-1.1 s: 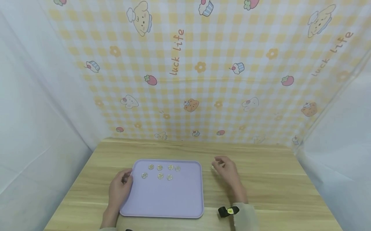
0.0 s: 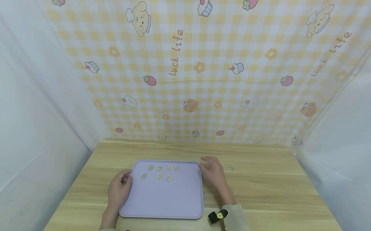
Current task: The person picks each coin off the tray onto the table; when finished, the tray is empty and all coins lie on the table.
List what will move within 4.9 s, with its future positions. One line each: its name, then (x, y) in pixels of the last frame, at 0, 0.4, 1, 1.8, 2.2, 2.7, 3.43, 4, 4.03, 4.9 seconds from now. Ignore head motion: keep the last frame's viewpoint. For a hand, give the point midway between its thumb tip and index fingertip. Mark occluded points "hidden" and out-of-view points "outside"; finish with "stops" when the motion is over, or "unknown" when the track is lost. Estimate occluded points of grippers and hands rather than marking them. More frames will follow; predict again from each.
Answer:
right hand: (198, 163) (193, 164) (187, 168) (178, 171) (174, 171) (173, 171) (174, 170) (173, 174) (173, 174) (175, 179)

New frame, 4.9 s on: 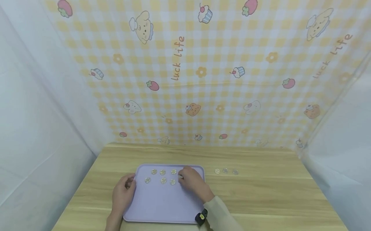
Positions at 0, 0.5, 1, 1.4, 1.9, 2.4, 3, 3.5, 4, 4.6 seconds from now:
silver coin: (180, 176) (180, 177) (182, 175) (188, 172) (193, 171) (203, 168) (220, 169) (242, 170) stops
right hand: (178, 182) (180, 181) (179, 177) (184, 173) (189, 172) (200, 169) (218, 170) (240, 171) (241, 173) (241, 173)

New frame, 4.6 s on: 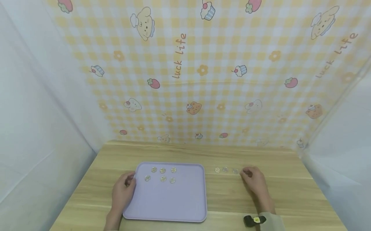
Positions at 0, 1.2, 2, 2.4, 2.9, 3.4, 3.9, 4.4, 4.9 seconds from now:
right hand: (242, 173) (240, 166) (221, 163) (206, 163) (188, 162) (175, 167) (171, 170) stops

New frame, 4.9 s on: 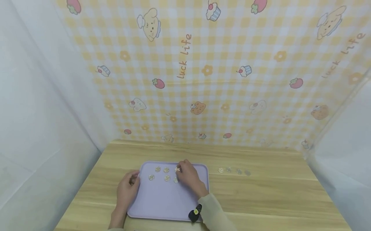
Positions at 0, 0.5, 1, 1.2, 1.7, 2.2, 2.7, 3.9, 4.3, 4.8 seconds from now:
pale gold coin: (177, 169) (177, 169) (177, 171) (178, 171) (178, 170) (182, 168) (191, 166) (217, 165) (225, 167) (240, 170)
right hand: (175, 171) (174, 171) (174, 174) (175, 174) (176, 173) (179, 170) (187, 166) (213, 165) (222, 167) (237, 170)

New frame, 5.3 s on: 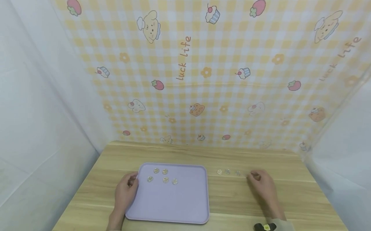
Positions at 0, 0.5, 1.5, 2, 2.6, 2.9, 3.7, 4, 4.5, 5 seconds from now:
right hand: (249, 175) (256, 179) (255, 178) (255, 177) (254, 172) (247, 171) (234, 172) (228, 171) (219, 172) (207, 171)

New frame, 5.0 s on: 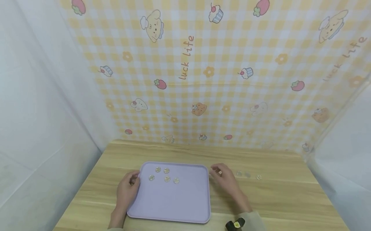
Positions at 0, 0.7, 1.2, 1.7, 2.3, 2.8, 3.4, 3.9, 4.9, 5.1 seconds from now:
right hand: (209, 171) (189, 172) (177, 174) (169, 178) (167, 179) (172, 180) stops

